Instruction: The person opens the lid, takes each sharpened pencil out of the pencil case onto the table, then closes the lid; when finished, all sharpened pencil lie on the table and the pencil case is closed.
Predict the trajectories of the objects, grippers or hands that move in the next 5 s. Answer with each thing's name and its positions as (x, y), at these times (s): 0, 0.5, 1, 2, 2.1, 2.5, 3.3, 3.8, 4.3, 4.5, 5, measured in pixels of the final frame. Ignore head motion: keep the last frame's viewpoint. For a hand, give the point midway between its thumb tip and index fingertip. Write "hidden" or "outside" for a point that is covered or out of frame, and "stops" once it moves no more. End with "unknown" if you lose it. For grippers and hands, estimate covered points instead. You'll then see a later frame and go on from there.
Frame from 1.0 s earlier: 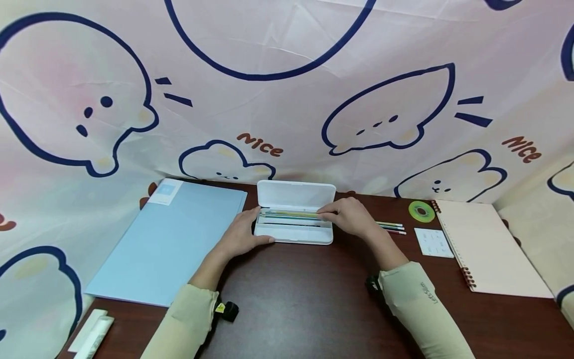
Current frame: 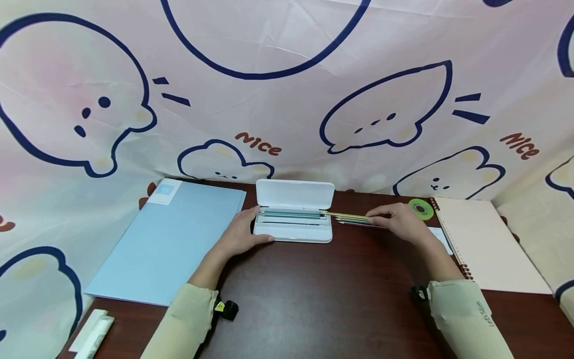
yellow pencil: (355, 216) (369, 221) (374, 228) stops
right hand: (361, 219) (383, 223) (384, 229) (381, 230) (381, 230) (380, 229) (362, 221) (328, 219) (314, 224) stops

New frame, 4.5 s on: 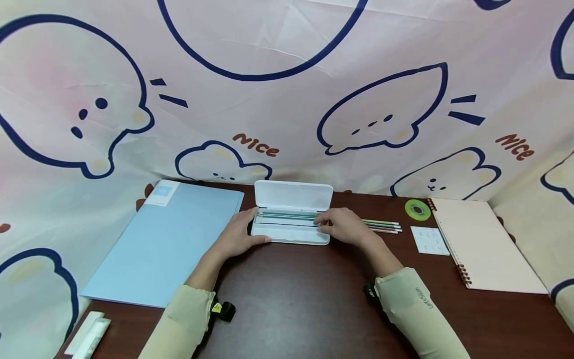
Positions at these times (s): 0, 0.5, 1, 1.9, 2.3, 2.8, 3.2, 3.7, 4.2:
black and silver pencil: (291, 224) (292, 224) (303, 222) (350, 221) (362, 224) (368, 231) (367, 231) (372, 231) (373, 231)
right hand: (310, 226) (312, 225) (327, 220) (371, 222) (382, 226) (388, 232) (388, 233) (392, 233) (394, 232)

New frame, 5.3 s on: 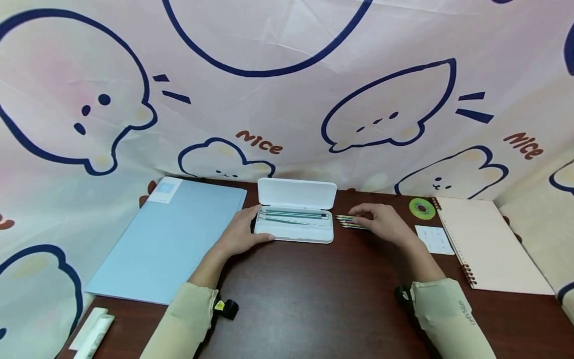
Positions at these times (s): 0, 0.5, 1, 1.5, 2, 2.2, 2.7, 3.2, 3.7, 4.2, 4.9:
teal pencil: (290, 222) (290, 222) (290, 222) (293, 223) (298, 217) (304, 213) (326, 214) (350, 220) (369, 225) (379, 232) (379, 232)
right hand: (346, 217) (318, 222) (311, 226) (311, 228) (317, 219) (323, 216) (343, 218) (366, 221) (386, 225) (398, 233) (396, 235)

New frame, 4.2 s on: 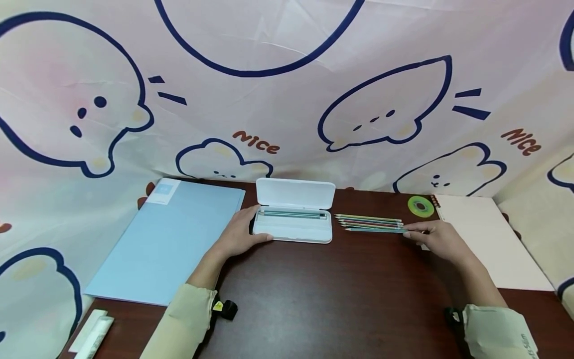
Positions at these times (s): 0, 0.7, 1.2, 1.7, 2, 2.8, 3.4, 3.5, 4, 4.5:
right hand: (396, 231) (394, 234) (391, 236) (388, 236) (380, 233) (342, 216) (314, 215) (312, 216) (309, 218) (307, 224)

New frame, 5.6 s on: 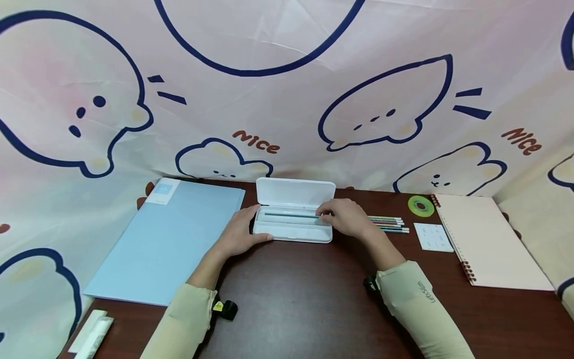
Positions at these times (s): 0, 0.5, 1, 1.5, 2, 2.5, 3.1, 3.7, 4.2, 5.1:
teal pencil: (295, 215) (320, 209) (337, 216) (367, 220) (376, 227) (377, 232) (375, 232) (374, 231) (370, 234) (370, 234)
right hand: (313, 217) (337, 213) (356, 215) (384, 221) (397, 228) (396, 233) (393, 233) (391, 231) (391, 221) (336, 212)

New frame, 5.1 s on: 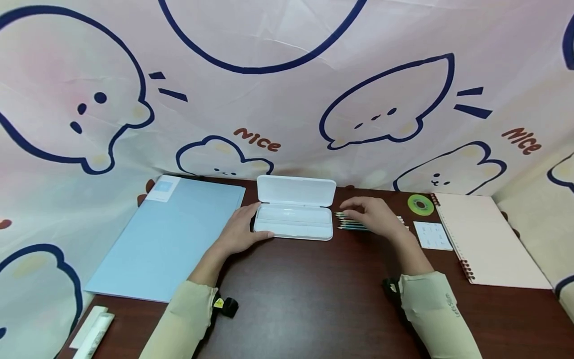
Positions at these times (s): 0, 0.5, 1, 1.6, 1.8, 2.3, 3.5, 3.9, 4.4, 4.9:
teal pencil: hidden hidden hidden (292, 222) (292, 221) (294, 220) (344, 211) (359, 214) (371, 225) (372, 232)
right hand: (337, 210) (313, 216) (308, 220) (311, 226) (311, 225) (311, 223) (361, 218) (378, 221) (389, 230) (392, 234)

